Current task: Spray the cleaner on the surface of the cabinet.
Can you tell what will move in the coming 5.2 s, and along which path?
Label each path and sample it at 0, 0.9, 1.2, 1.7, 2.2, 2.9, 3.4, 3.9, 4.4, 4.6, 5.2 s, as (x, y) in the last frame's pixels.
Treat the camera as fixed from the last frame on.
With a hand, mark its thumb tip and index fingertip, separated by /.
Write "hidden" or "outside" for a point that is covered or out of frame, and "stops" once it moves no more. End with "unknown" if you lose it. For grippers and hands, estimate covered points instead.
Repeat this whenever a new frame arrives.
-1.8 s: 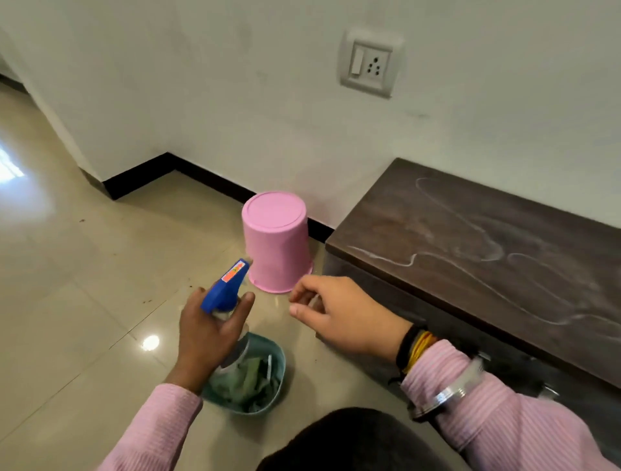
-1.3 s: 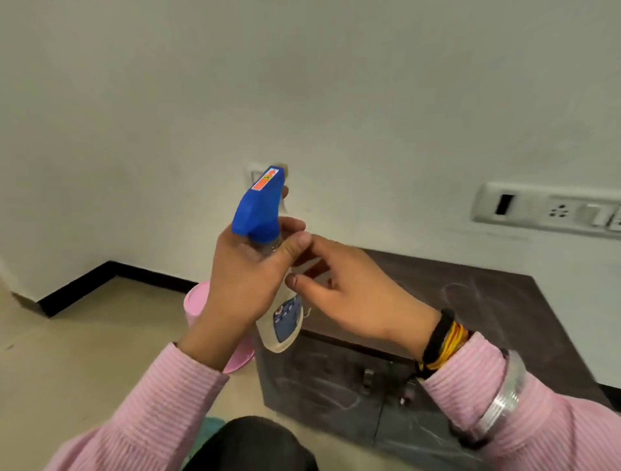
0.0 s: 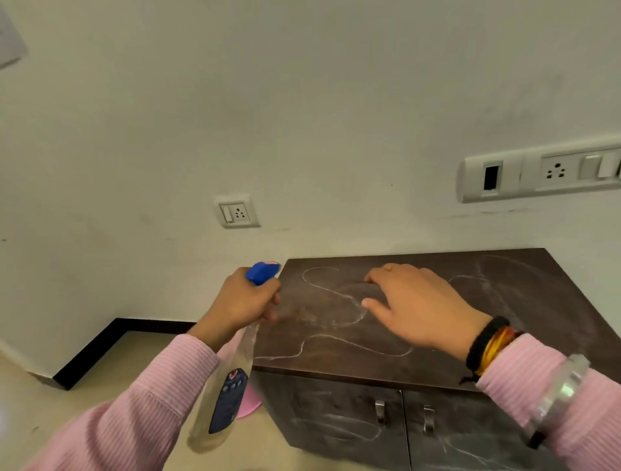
clear spray bottle with blue trigger head: (237, 354) (249, 356) (248, 347) (234, 364) (253, 387) (347, 345) (433, 348) (392, 382) (338, 410) (320, 415) (241, 404)
left hand: (275, 284)/(278, 282) (284, 292)/(285, 299) (280, 284)/(280, 292) (269, 290)/(269, 295) (302, 317)/(299, 331) (406, 291)/(395, 296) (506, 293)/(493, 296) (471, 332)/(450, 337) (408, 354)/(387, 358) (380, 360)/(356, 361) (288, 340)/(267, 350)
right hand: (360, 295)/(363, 275) (386, 319)/(395, 312) (387, 310)/(399, 307) (389, 305)/(401, 302) (408, 294)/(421, 292) (478, 267)/(481, 266) (582, 258)/(571, 251) (571, 260)/(568, 256) (542, 264)/(542, 263) (535, 265)/(536, 263) (523, 269)/(524, 267)

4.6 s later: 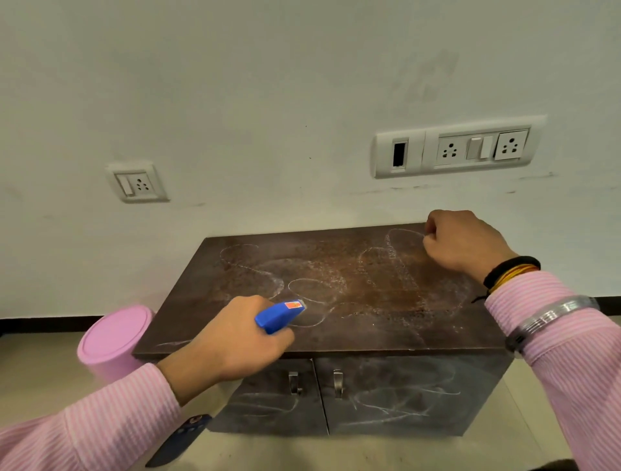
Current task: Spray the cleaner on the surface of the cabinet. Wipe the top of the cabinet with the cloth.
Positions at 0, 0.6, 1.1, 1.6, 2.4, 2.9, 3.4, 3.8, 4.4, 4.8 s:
clear spray bottle with blue trigger head: (217, 396) (125, 399) outside outside outside outside outside outside outside outside
left hand: (286, 332)/(260, 335) (188, 321)/(161, 334) (129, 378)/(117, 388) (127, 431)/(122, 438) (95, 411)/(86, 430) (47, 445)/outside (53, 428)/(31, 461) (7, 422)/(11, 439) (52, 409)/(59, 422) (62, 408)/(67, 419)
right hand: (429, 233)/(430, 232) (419, 237)/(421, 235) (411, 242)/(414, 240) (400, 252)/(404, 251) (388, 247)/(397, 247) (387, 278)/(397, 271) (370, 282)/(382, 269) (341, 296)/(349, 284) (174, 381)/(172, 369) (46, 443)/(51, 430)

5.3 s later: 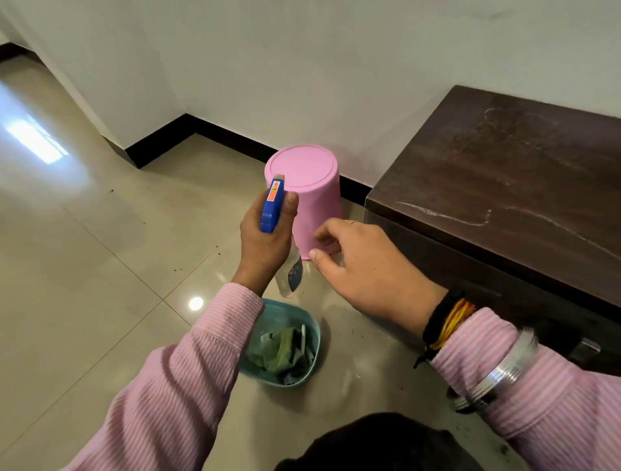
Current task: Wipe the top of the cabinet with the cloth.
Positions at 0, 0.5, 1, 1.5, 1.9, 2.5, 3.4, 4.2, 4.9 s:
clear spray bottle with blue trigger head: (283, 251) (309, 272) stops
green cloth: (279, 352) (279, 352) (279, 352) (293, 356) (298, 360) (272, 346) hidden outside (533, 118)
left hand: (296, 190)/(293, 196) (323, 249)/(315, 240) (298, 281)/(280, 256) (290, 341)/(280, 336) (294, 347)/(289, 346) (232, 307)/(254, 297) outside (537, 101)/(554, 77) (477, 146)/(532, 116)
right hand: (310, 249)/(313, 237) (316, 268)/(317, 257) (316, 265)/(319, 248) (355, 257)/(350, 231) (368, 266)/(362, 241) (375, 260)/(370, 233) outside outside outside

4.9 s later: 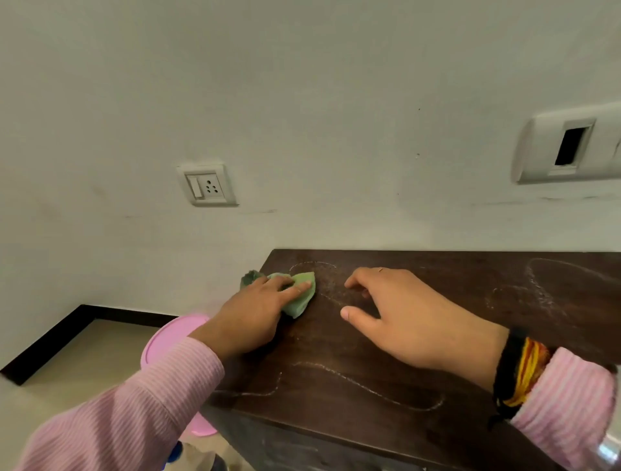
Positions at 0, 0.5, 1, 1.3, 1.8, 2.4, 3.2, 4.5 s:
green cloth: (286, 291) (276, 277) (278, 279) (337, 263) (385, 265) (368, 258) (343, 335) (279, 387)
left hand: (276, 309)/(305, 276) (264, 287)/(288, 261) (265, 292)/(286, 266) (322, 272)/(344, 254) (359, 269)/(376, 258) (343, 264)/(363, 250) (297, 336)/(339, 301) (250, 349)/(286, 313)
right hand: (337, 304)/(338, 277) (342, 301)/(348, 280) (354, 292)/(358, 272) (366, 289)/(374, 275) (404, 267)/(411, 261) (414, 253)/(419, 246) (389, 285)/(394, 276) (403, 345)/(411, 317)

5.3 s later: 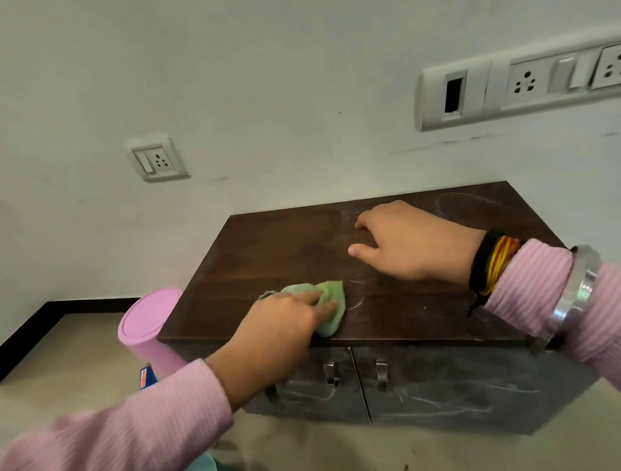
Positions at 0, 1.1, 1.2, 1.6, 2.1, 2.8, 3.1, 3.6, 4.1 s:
green cloth: (313, 305) (325, 259) (303, 259) (348, 250) (374, 236) (329, 212) (373, 218) (392, 233) (416, 229)
left hand: (303, 321)/(342, 294) (315, 263)/(350, 238) (294, 265)/(326, 241) (338, 254)/(368, 234) (361, 239)/(385, 226) (324, 212)/(334, 207) (360, 225)/(378, 216) (377, 241)/(402, 228) (397, 237)/(427, 226)
right hand: (344, 244)/(362, 231) (378, 215)/(393, 207) (382, 217)/(397, 210) (382, 215)/(395, 208) (397, 213)/(407, 209) (416, 209)/(424, 200) (430, 193)/(439, 188) (447, 182)/(452, 177) (470, 161)/(475, 158)

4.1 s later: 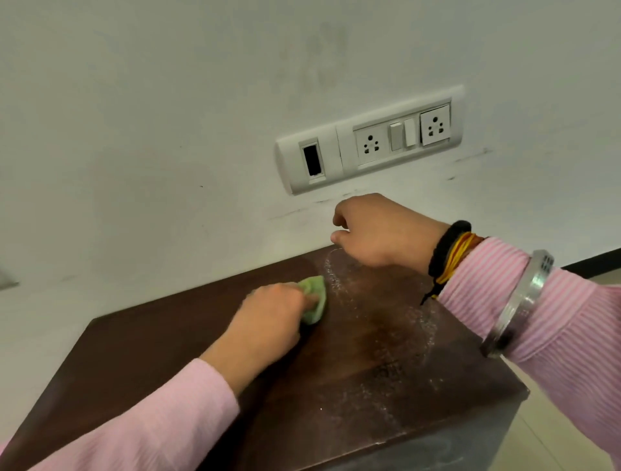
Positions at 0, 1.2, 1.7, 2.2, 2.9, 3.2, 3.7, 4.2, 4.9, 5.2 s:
green cloth: (305, 301) (340, 252) (353, 284) (374, 321) (306, 393) (407, 386) (438, 378) (470, 355) (408, 286) (458, 332)
left hand: (285, 315)/(317, 294) (334, 255)/(340, 250) (339, 289)/(359, 276) (367, 319)/(371, 314) (289, 425)/(335, 382) (388, 397)/(427, 364) (415, 389)/(465, 357) (446, 359)/(474, 341) (392, 290)/(413, 280) (429, 339)/(463, 325)
right hand: (331, 228)/(339, 222) (363, 206)/(364, 204) (364, 220)/(359, 217) (377, 250)/(374, 248) (412, 247)/(409, 243) (418, 244)/(416, 246) (428, 239)/(441, 243) (454, 222)/(447, 222) (473, 219)/(484, 230) (472, 220)/(482, 230)

